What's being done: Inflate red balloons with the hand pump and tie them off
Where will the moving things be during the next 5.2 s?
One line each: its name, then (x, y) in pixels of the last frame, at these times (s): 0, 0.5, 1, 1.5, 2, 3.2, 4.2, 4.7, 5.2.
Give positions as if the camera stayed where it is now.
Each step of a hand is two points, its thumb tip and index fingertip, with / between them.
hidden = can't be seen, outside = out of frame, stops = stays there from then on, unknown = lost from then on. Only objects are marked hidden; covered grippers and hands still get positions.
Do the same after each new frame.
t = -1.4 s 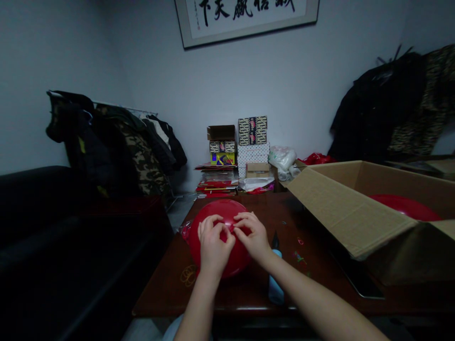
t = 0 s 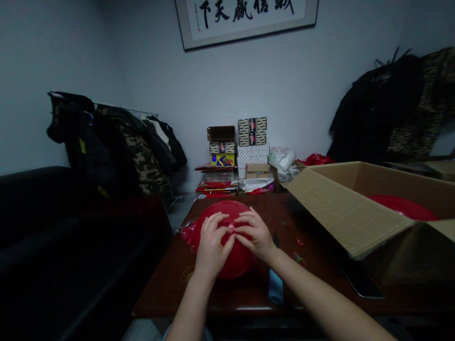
large inflated red balloon: (226, 239) (228, 235) (231, 232) (239, 193) (284, 166) (353, 157) (353, 160) (370, 160) (365, 167)
left hand: (232, 234)/(234, 234) (230, 233)/(233, 233) (232, 235)/(237, 234) (247, 229)/(249, 227) (287, 212)/(289, 213) (396, 197)/(396, 195) (368, 191)/(363, 178) (383, 192)/(375, 179) (388, 193)/(380, 180)
right hand: (238, 235)/(233, 232) (237, 236)/(233, 230) (240, 233)/(235, 231) (255, 226)/(248, 227) (299, 208)/(290, 208) (410, 188)/(412, 162) (414, 180)/(413, 166) (416, 183)/(415, 170) (423, 183)/(419, 173)

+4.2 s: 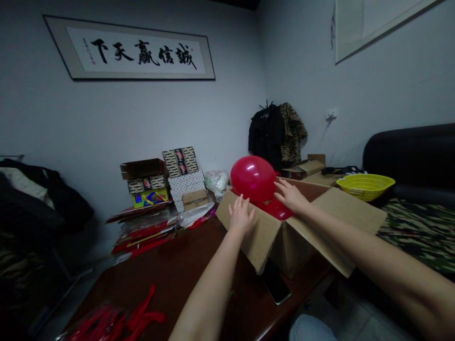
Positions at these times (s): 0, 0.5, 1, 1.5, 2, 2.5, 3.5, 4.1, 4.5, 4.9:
large inflated red balloon: (253, 180) (262, 178) (261, 184) (258, 189) stops
smaller red balloon: hidden hidden hidden hidden hidden hidden hidden outside (178, 320) (165, 307)
left hand: (254, 210)/(250, 199) (261, 208)/(257, 198) (264, 208)/(260, 198) (257, 222)/(253, 210) (233, 252)/(232, 235) (201, 304)/(201, 280) outside (143, 332)/(151, 327) (154, 314)/(157, 302) (158, 328)/(170, 324)
right hand: (275, 193)/(274, 182) (277, 195)/(276, 185) (278, 195)/(278, 186) (264, 211)/(260, 198) (239, 246)/(232, 229) (205, 299)/(199, 277) outside outside (175, 303)/(177, 303) (169, 306)/(168, 307)

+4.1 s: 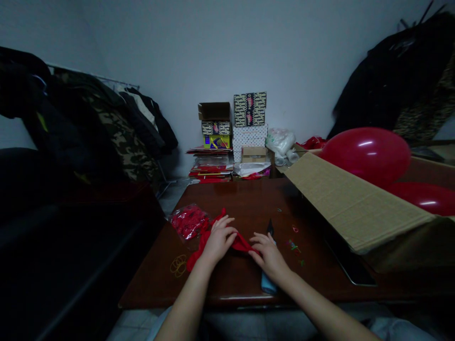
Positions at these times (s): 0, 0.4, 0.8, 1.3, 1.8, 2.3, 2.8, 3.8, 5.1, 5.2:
smaller red balloon: (240, 243) (254, 239) (244, 226) (244, 240) (240, 241) (241, 240) (237, 231) (239, 231) (247, 232) (247, 233)
blue hand pump with black nozzle: (269, 265) (269, 265) (269, 265) (269, 265) (268, 260) (273, 266) (269, 266) (268, 269) (273, 278) (273, 278)
left hand: (235, 234)/(239, 234) (239, 226)/(240, 220) (240, 237)/(247, 238) (249, 242)/(251, 243) (241, 239)/(254, 245) (243, 239)/(253, 249) (234, 227)/(236, 226) (240, 228)/(244, 230) (253, 232)/(254, 233) (253, 234)/(254, 234)
right hand: (251, 252)/(250, 253) (251, 227)/(253, 228) (247, 227)/(246, 227) (254, 248)/(252, 245) (263, 248)/(275, 248) (269, 264)/(275, 254) (268, 274)/(270, 262) (267, 277)/(268, 266) (270, 275)/(273, 271) (271, 276)/(273, 272)

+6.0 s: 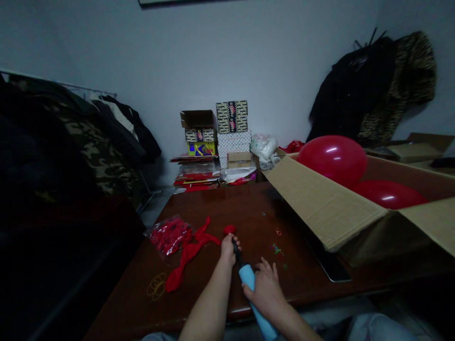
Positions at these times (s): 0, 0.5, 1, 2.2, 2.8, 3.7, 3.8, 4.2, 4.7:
blue hand pump with black nozzle: (251, 286) (257, 295) (247, 282) (246, 283) (253, 299) (259, 310) (259, 309) (248, 288) (248, 291)
right hand: (247, 285)/(252, 279) (255, 299)/(260, 288) (240, 269)/(249, 261) (241, 284)/(250, 277) (254, 313)/(258, 299) (264, 338)/(269, 321) (266, 340)/(269, 323) (243, 288)/(250, 275) (244, 294)/(252, 287)

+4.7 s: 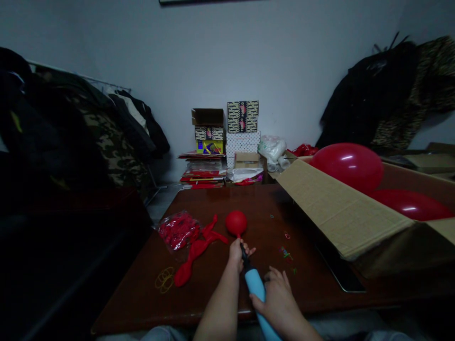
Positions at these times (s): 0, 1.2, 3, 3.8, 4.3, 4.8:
blue hand pump with black nozzle: (257, 291) (256, 289) (269, 316) (255, 288) (272, 319) (254, 282)
right hand: (254, 294)/(261, 288) (253, 292)/(261, 289) (277, 335)/(277, 329) (252, 291)/(259, 287) (283, 338)/(281, 339) (249, 275)/(255, 269)

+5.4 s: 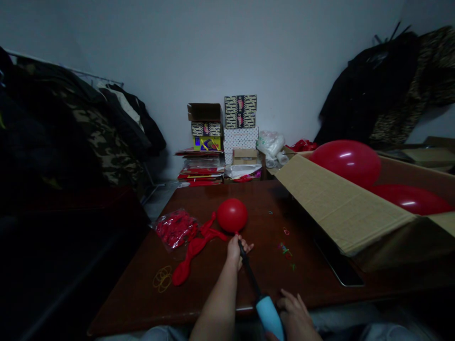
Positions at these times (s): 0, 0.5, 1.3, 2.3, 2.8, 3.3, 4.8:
blue hand pump with black nozzle: (266, 309) (261, 299) (258, 292) (253, 280) (268, 304) (266, 300) (263, 294)
right hand: (271, 334)/(273, 320) (262, 308)/(267, 301) (258, 301)/(264, 294) (249, 274)/(256, 271) (271, 326)/(274, 309) (267, 315)/(272, 308) (260, 297)/(267, 292)

